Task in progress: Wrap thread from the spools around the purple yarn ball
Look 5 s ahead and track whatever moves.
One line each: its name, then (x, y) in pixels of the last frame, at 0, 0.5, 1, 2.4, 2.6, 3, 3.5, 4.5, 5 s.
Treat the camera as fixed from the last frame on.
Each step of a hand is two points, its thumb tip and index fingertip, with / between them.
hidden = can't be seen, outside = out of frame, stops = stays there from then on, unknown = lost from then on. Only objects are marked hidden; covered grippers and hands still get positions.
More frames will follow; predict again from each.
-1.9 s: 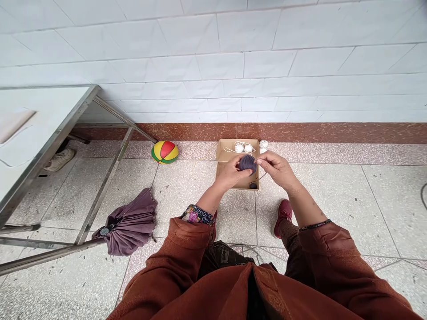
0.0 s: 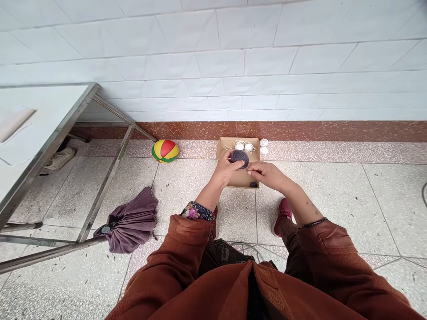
large purple yarn ball: (240, 159) (258, 174) (243, 162) (253, 166) (244, 159) (244, 160) (244, 156) (244, 157) (248, 166)
left hand: (245, 163)/(241, 153) (259, 182)/(258, 156) (250, 168)/(245, 158) (252, 172)/(251, 149) (244, 162)/(241, 145) (249, 168)/(243, 146) (245, 162)/(240, 142) (245, 163)/(241, 143) (251, 175)/(250, 148)
right hand: (248, 172)/(250, 176) (257, 155)/(258, 161) (249, 169)/(249, 173) (255, 159)/(256, 164) (252, 167)/(253, 171) (250, 168)/(252, 172) (253, 162)/(254, 167) (249, 165)/(251, 170) (254, 160)/(255, 165)

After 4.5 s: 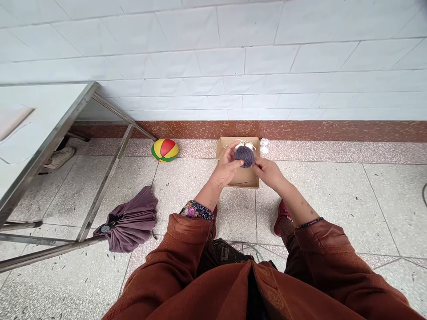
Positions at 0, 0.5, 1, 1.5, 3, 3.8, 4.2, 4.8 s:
large purple yarn ball: (244, 156) (249, 166) (244, 156) (252, 168) (255, 170) (248, 163) stops
left hand: (245, 162)/(241, 142) (252, 175)/(250, 148) (246, 162)/(245, 148) (256, 175)/(257, 155) (251, 174)/(260, 153) (254, 172)/(249, 158) (248, 165)/(246, 154) (253, 171)/(247, 157)
right hand: (249, 165)/(251, 169) (255, 159)/(255, 165) (252, 163)/(253, 168) (255, 160)/(255, 164) (256, 154)/(258, 156) (254, 161)/(255, 164) (253, 161)/(253, 164) (256, 158)/(255, 163)

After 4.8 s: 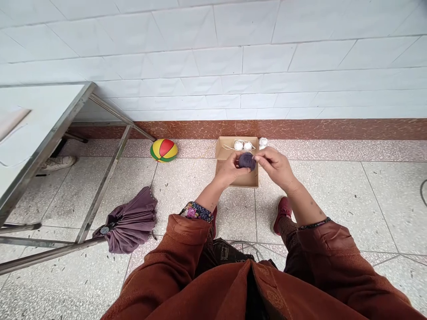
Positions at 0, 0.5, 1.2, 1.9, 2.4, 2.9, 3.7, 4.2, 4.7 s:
large purple yarn ball: (247, 161) (236, 152) (255, 170) (245, 163) (240, 153) (238, 153) (235, 153) (255, 168) (233, 154)
left hand: (251, 170)/(245, 157) (240, 157)/(234, 149) (255, 182)/(255, 162) (249, 173)/(250, 156) (243, 160)/(241, 149) unknown
right hand: (254, 157)/(254, 162) (245, 168)/(245, 172) (257, 153)/(258, 159) (254, 159)/(254, 164) (248, 163)/(247, 167) (255, 156)/(254, 160) (246, 170)/(248, 175) (256, 153)/(257, 159) (242, 174)/(242, 178)

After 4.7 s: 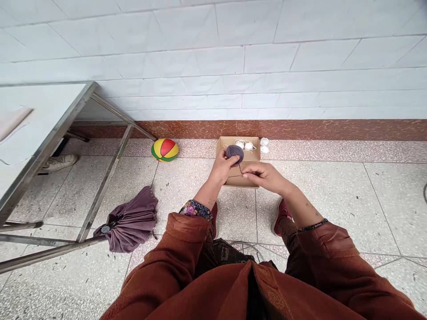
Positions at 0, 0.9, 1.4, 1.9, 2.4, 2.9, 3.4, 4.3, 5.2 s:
large purple yarn ball: (234, 155) (235, 154) (260, 174) (237, 153) (255, 170) (248, 161) (244, 161) hidden (244, 161)
left hand: (240, 157)/(233, 151) (240, 155)/(235, 150) (258, 185)/(261, 157) (241, 155)/(237, 151) (256, 177)/(260, 156) (246, 165)/(251, 153) (249, 169)/(245, 156) unknown
right hand: (243, 175)/(243, 178) (244, 172)/(245, 177) (263, 150)/(262, 154) (244, 172)/(244, 176) (262, 151)/(262, 157) (253, 161)/(252, 164) (253, 163)/(254, 168) (252, 167)/(253, 173) (261, 158)/(260, 162)

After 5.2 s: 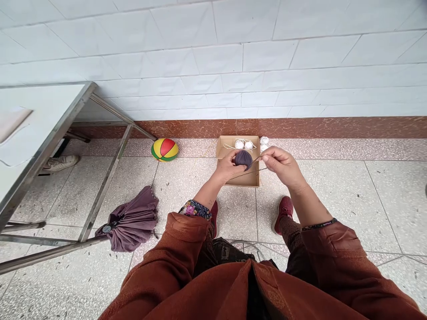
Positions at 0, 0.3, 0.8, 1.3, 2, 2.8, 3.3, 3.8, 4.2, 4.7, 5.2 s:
large purple yarn ball: (243, 160) (258, 172) (237, 159) (256, 177) (244, 164) (243, 158) (247, 163) (239, 159) (251, 170) (232, 155) (251, 173)
left hand: (247, 169)/(246, 152) (255, 181)/(260, 155) (241, 166)/(240, 151) (255, 189)/(260, 156) (249, 170)/(246, 154) (246, 165)/(245, 148) (243, 170)/(250, 148) (242, 166)/(241, 146) (245, 175)/(254, 152) (235, 162)/(233, 145) (246, 180)/(254, 154)
right hand: (260, 157)/(259, 162) (260, 151)/(261, 157) (245, 176)/(252, 181) (260, 153)/(262, 159) (255, 166)/(256, 171) (249, 174)/(252, 180) (252, 157)/(255, 164) (250, 170)/(253, 176) (253, 157)/(254, 163) (241, 177)/(247, 183) (253, 153)/(256, 160)

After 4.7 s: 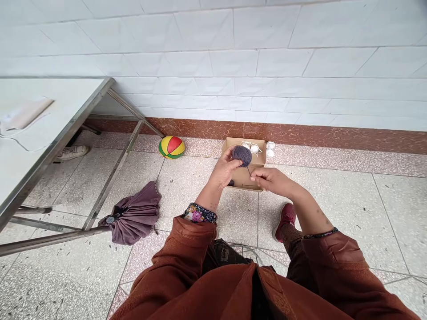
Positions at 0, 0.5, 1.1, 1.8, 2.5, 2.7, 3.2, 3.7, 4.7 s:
large purple yarn ball: (242, 156) (260, 176) (250, 165) (241, 158) (252, 163) (243, 157) (260, 176) (237, 152) (240, 153)
left hand: (243, 164)/(242, 147) (255, 182)/(264, 157) (250, 174)/(253, 153) (243, 164)/(242, 151) (248, 170)/(254, 155) (244, 164)/(245, 149) (255, 180)/(263, 157) (238, 158)/(239, 145) (241, 160)/(241, 146)
right hand: (249, 178)/(254, 185) (262, 156)/(264, 164) (258, 170)/(258, 176) (246, 183)/(251, 190) (257, 163)/(257, 168) (250, 173)/(253, 179) (262, 158)/(264, 164) (249, 170)/(252, 176) (252, 170)/(254, 175)

